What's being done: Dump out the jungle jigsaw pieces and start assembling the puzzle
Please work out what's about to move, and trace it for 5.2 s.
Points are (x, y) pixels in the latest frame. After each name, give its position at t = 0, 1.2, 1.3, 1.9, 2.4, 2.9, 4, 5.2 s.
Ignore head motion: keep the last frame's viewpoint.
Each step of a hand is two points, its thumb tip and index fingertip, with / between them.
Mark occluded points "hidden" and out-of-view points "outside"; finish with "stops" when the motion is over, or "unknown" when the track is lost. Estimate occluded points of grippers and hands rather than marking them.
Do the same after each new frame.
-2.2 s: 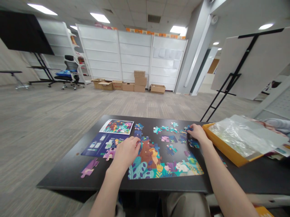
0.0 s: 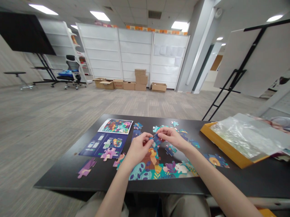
blue and teal jigsaw piece: (156, 139) (152, 136) (154, 135) (152, 141) (133, 139) (90, 149) (94, 146) (94, 146)
left hand: (153, 140)/(153, 139) (144, 137)/(145, 138) (137, 139)/(139, 138) (152, 148)/(151, 133) (136, 141)/(136, 135) (95, 146)/(93, 145) (156, 146)/(157, 147) (170, 151)/(168, 156)
right hand: (157, 135)/(157, 135) (155, 137)/(157, 135) (156, 136)/(159, 135) (156, 141)/(158, 139) (158, 135)/(159, 135) (166, 127)/(165, 126) (182, 127)/(183, 129) (210, 142)/(207, 142)

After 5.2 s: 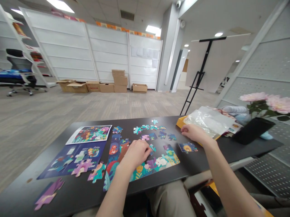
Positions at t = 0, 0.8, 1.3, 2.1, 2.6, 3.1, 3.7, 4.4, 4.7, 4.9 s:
blue jigsaw piece with orange patch: (192, 147) (194, 149) (192, 150) (197, 149) (141, 139) (133, 141) (132, 142) (136, 142) stops
left hand: (151, 149)/(149, 153) (139, 147)/(139, 150) (121, 149)/(123, 150) (116, 147)/(117, 149) (122, 148)/(124, 148) (123, 149)/(125, 150) (127, 149)/(130, 146) (131, 149)/(133, 146) stops
right hand: (183, 134)/(181, 133) (190, 151)/(188, 144) (187, 147)/(189, 143) (198, 156)/(196, 151) (142, 139)/(144, 136) (135, 140)/(136, 139) (134, 142)/(134, 140) (165, 132)/(164, 131) (184, 143)/(185, 141) (184, 144)/(184, 142)

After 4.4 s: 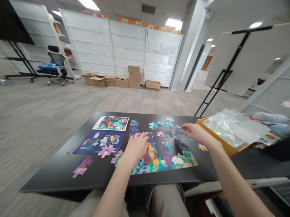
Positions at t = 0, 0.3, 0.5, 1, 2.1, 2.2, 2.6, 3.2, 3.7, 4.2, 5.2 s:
jigsaw piece with orange lion face: (202, 146) (200, 146) (201, 146) (199, 146) (200, 145) (202, 146) (157, 125) (148, 130) stops
left hand: (147, 142)/(149, 140) (147, 142)/(149, 140) (146, 142)/(148, 141) (142, 144)/(145, 142) (139, 146)/(141, 144) (140, 146)/(142, 144) (142, 144)/(145, 141) (147, 143)/(145, 138) (153, 140)/(149, 133) (153, 141)/(149, 133) (146, 141)/(145, 137)
right hand: (182, 131)/(180, 130) (201, 145)/(202, 144) (201, 147)/(201, 144) (198, 148)/(199, 144) (198, 149)/(199, 143) (198, 146)/(202, 141) (156, 123)/(160, 120) (149, 130)/(149, 126) (155, 128)/(151, 125) (163, 120)/(160, 120) (158, 130)/(157, 127)

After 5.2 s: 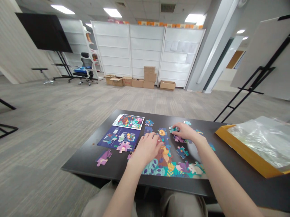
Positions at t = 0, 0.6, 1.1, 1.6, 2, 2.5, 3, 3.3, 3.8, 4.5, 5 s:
orange, green and navy jigsaw piece: (131, 137) (131, 137) (140, 130) (165, 135) (169, 138) (173, 134) (175, 142) (176, 145) (175, 145) (174, 139) (174, 138)
left hand: (162, 143)/(160, 138) (129, 138)/(130, 135) (136, 131)/(137, 126) (162, 133)/(163, 131) (166, 136)/(169, 135) (146, 135)/(148, 133) (154, 140)/(155, 139) (164, 143)/(165, 144) (165, 146)/(166, 146) stops
right hand: (173, 132)/(172, 130) (175, 133)/(174, 130) (175, 130)/(174, 129) (165, 134)/(163, 133) (168, 136)/(169, 137) (173, 131)/(174, 132) (174, 139)/(176, 138) (173, 142)/(176, 142) (173, 143)/(176, 144) (172, 135)/(174, 137) (172, 135)/(174, 137)

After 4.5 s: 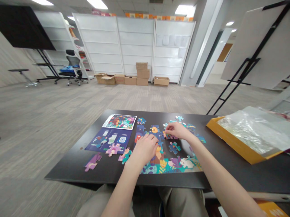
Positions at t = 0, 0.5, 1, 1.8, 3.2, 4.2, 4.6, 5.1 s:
teal leaf-patterned jigsaw piece: (174, 147) (174, 147) (174, 147) (174, 147) (189, 123) (196, 128) (197, 129) hidden
left hand: (157, 144)/(158, 145) (157, 144)/(157, 145) (163, 147)/(162, 139) (164, 148)/(163, 139) (158, 145)/(161, 140) stops
right hand: (164, 132)/(166, 133) (164, 131)/(166, 133) (164, 131)/(166, 133) (171, 135)/(171, 134) (189, 118)/(189, 119) (201, 125)/(196, 123) (200, 126)/(197, 123) (192, 135)/(195, 133)

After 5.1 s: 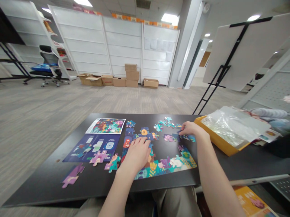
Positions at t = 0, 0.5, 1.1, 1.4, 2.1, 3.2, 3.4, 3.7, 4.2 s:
dark blue jigsaw piece: (181, 131) (180, 133) (166, 125) (158, 128) (149, 127) (138, 131) stops
left hand: (149, 147)/(151, 142) (149, 148)/(151, 142) (149, 148)/(151, 144) (147, 146)/(148, 143) (134, 145)/(134, 145) (141, 141)/(140, 136) stops
right hand: (180, 135)/(183, 132) (180, 136)/(181, 131) (167, 124)/(170, 129) (160, 128)/(161, 129) (151, 127)/(153, 126) (141, 128)/(139, 128) (141, 129)/(140, 131) (141, 129)/(140, 131) (160, 109)/(159, 110)

